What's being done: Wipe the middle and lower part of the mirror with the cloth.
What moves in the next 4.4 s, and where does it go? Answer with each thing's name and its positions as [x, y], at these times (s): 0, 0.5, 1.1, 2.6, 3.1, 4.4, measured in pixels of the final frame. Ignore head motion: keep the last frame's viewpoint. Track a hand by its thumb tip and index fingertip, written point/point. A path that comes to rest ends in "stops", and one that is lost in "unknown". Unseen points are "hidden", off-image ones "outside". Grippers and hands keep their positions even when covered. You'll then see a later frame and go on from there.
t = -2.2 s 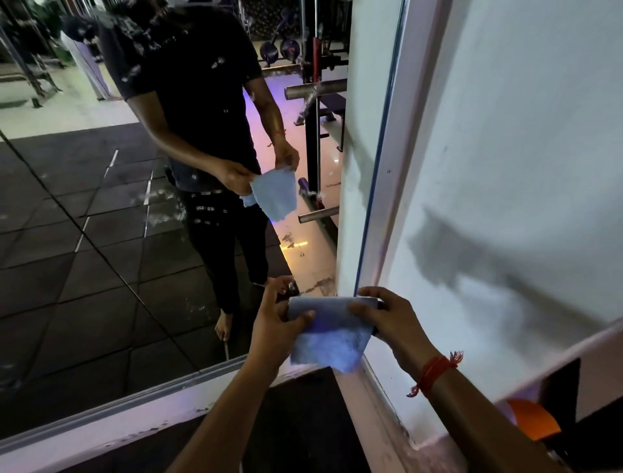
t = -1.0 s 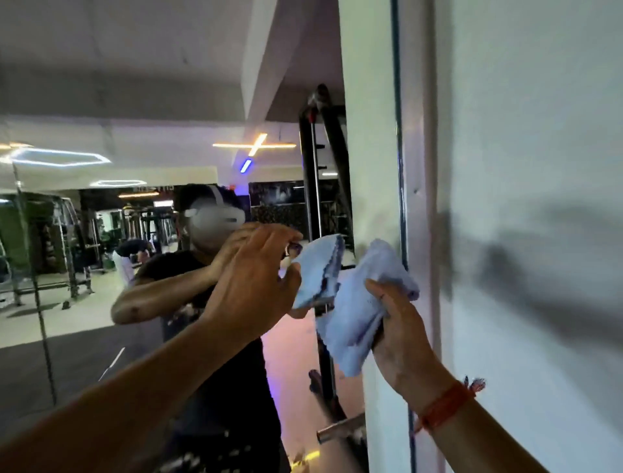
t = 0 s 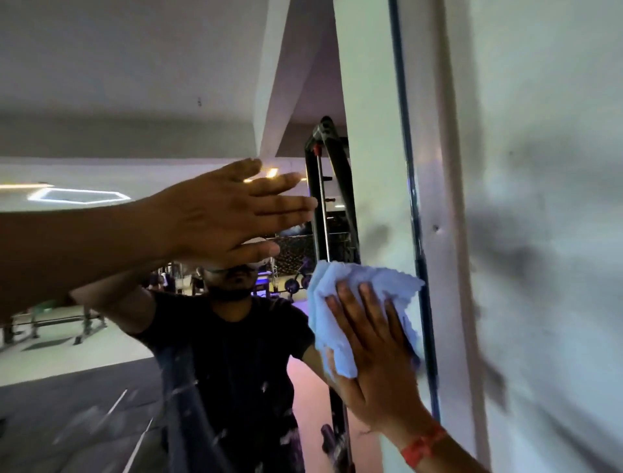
light blue cloth: [365, 307] [326, 348] [227, 378] [73, 393] outside [148, 464]
left hand: [278, 241]/[308, 206] [219, 268]/[259, 233] [141, 287]/[191, 252] [24, 285]/[90, 258] outside/[43, 243] [109, 388]/[170, 342]
right hand: [332, 342]/[334, 293] [285, 393]/[281, 338] [148, 404]/[171, 333] outside/[33, 344] outside outside/[82, 462]

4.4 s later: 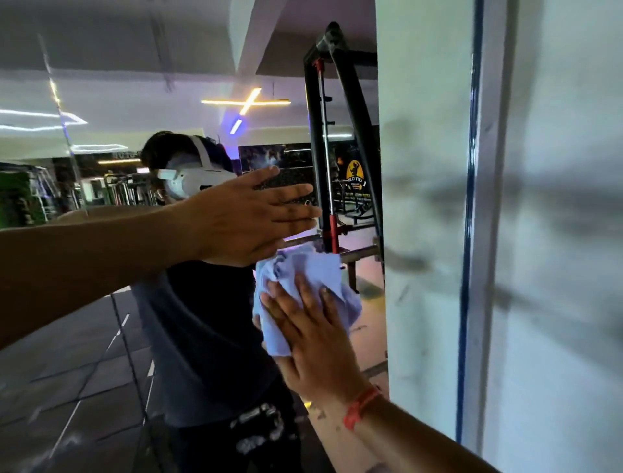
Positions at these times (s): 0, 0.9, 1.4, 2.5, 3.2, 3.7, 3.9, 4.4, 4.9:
light blue cloth: [307, 291] [391, 303] [442, 270] [437, 290] [446, 306] [417, 318] [451, 275] [414, 314] [404, 307]
left hand: [284, 239]/[311, 212] [357, 240]/[377, 223] [366, 237]/[386, 220] [365, 339]/[341, 285] [371, 352]/[342, 297] [369, 353]/[341, 301] [369, 351]/[341, 301] [365, 348]/[339, 304] [367, 345]/[342, 306]
right hand: [275, 337]/[265, 289] [374, 329]/[368, 291] [415, 274]/[426, 243] [415, 309]/[424, 275] [423, 322]/[426, 289] [394, 346]/[386, 310] [431, 288]/[431, 261] [398, 340]/[392, 300] [400, 326]/[380, 301]

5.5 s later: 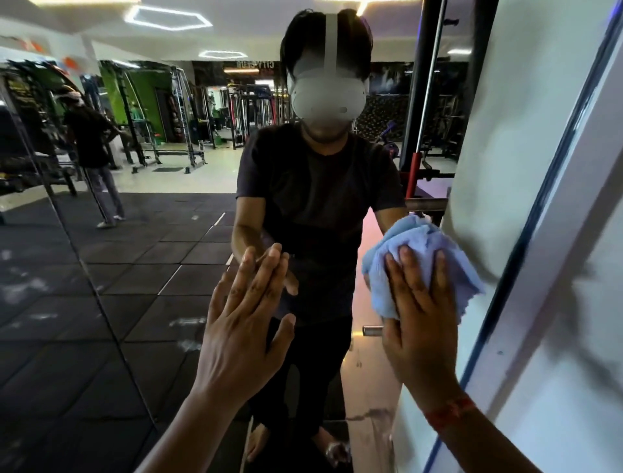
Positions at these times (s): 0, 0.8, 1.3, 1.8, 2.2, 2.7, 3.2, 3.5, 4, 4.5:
light blue cloth: [423, 268] [319, 262] [300, 252] [282, 233] [269, 232] [221, 236] [193, 237] [458, 57] [523, 74] [545, 101]
left hand: [291, 316]/[278, 259] [190, 302]/[152, 240] [174, 300]/[139, 240] [158, 284]/[126, 231] [156, 286]/[125, 233] [117, 249]/[83, 198] [98, 237]/[59, 181] [141, 207]/[116, 142] [286, 113]/[294, 29] [384, 57]/outside
right hand: [393, 302]/[392, 258] [305, 303]/[287, 252] [296, 290]/[262, 243] [281, 270]/[234, 227] [271, 269]/[225, 229] [225, 268]/[172, 238] [195, 269]/[141, 240] [407, 77]/[458, 2] [546, 32]/[547, 13] [488, 81]/[539, 21]

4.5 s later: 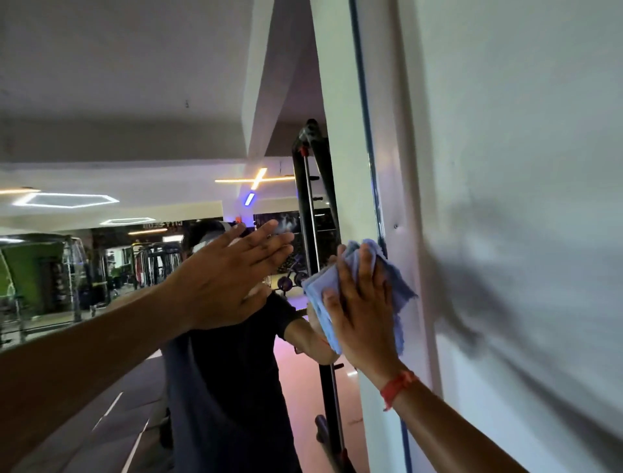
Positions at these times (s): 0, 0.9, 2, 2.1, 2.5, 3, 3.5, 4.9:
light blue cloth: [362, 293] [364, 257] [352, 250] [344, 257] [263, 320] [197, 229] [208, 262] outside
left hand: [266, 284]/[284, 243] [274, 252]/[300, 219] [180, 301]/[218, 263] [166, 315]/[206, 277] [85, 356]/[147, 312] [54, 254]/[100, 215] [24, 324]/[76, 281] outside
right hand: [330, 287]/[345, 253] [345, 243]/[352, 219] [333, 235]/[344, 207] [316, 239]/[337, 215] [228, 324]/[247, 281] [175, 243]/[152, 201] [184, 259]/[196, 222] outside

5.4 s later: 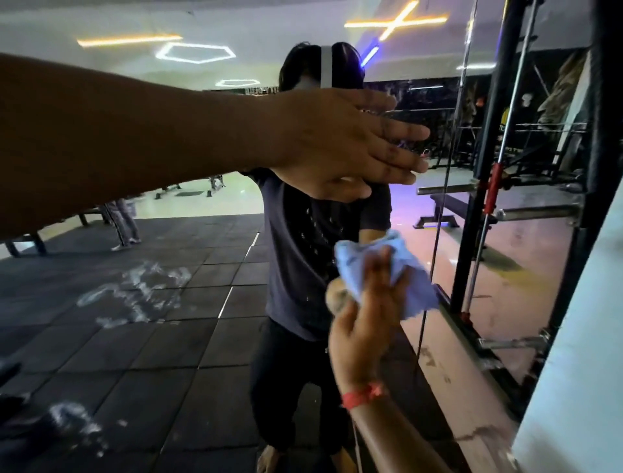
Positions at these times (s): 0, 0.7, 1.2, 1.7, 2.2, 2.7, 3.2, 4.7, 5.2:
light blue cloth: [387, 278] [382, 238] [287, 246] [350, 234] [383, 301] [397, 338] [413, 356] [336, 240] [168, 271]
left hand: [364, 186]/[410, 172] [300, 150]/[351, 131] [273, 137]/[321, 112] [240, 159]/[264, 103] [261, 311]/[247, 262] [265, 345]/[250, 298] [270, 348]/[250, 305] [215, 278]/[190, 230] [109, 317]/[63, 257]
right hand: [362, 290]/[370, 253] [353, 237]/[388, 213] [267, 266]/[267, 230] [350, 250]/[326, 225] [384, 314]/[358, 298] [390, 349]/[367, 332] [410, 369]/[380, 354] [305, 260]/[302, 221] [139, 294]/[135, 253]

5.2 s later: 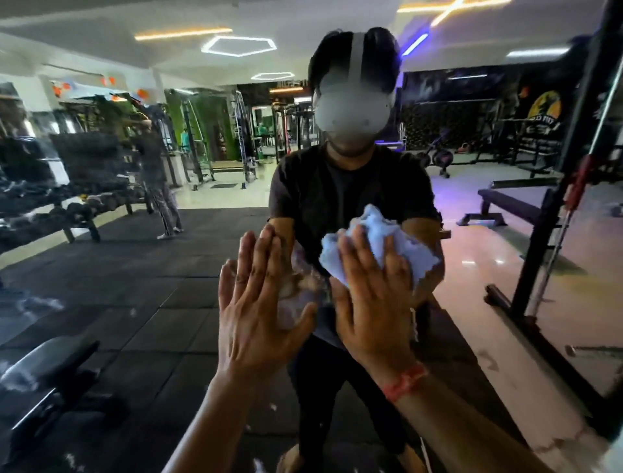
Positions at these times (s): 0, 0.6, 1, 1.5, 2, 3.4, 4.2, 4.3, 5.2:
light blue cloth: [378, 256] [422, 264] [403, 265] [304, 284] [300, 287] [303, 303] [319, 204] [252, 215] [130, 203]
left hand: [311, 301]/[271, 237] [264, 327]/[233, 251] [247, 317]/[222, 255] [214, 307]/[210, 261] [191, 295]/[208, 259] [236, 267]/[275, 239] [188, 286]/[160, 229] [176, 282]/[133, 235] [144, 285]/[104, 241]
right hand: [338, 278]/[344, 235] [397, 270]/[415, 239] [378, 279]/[393, 243] [283, 303]/[285, 262] [291, 302]/[281, 269] [281, 314]/[303, 284] [295, 228]/[297, 183] [241, 249]/[218, 210] [147, 212]/[115, 195]

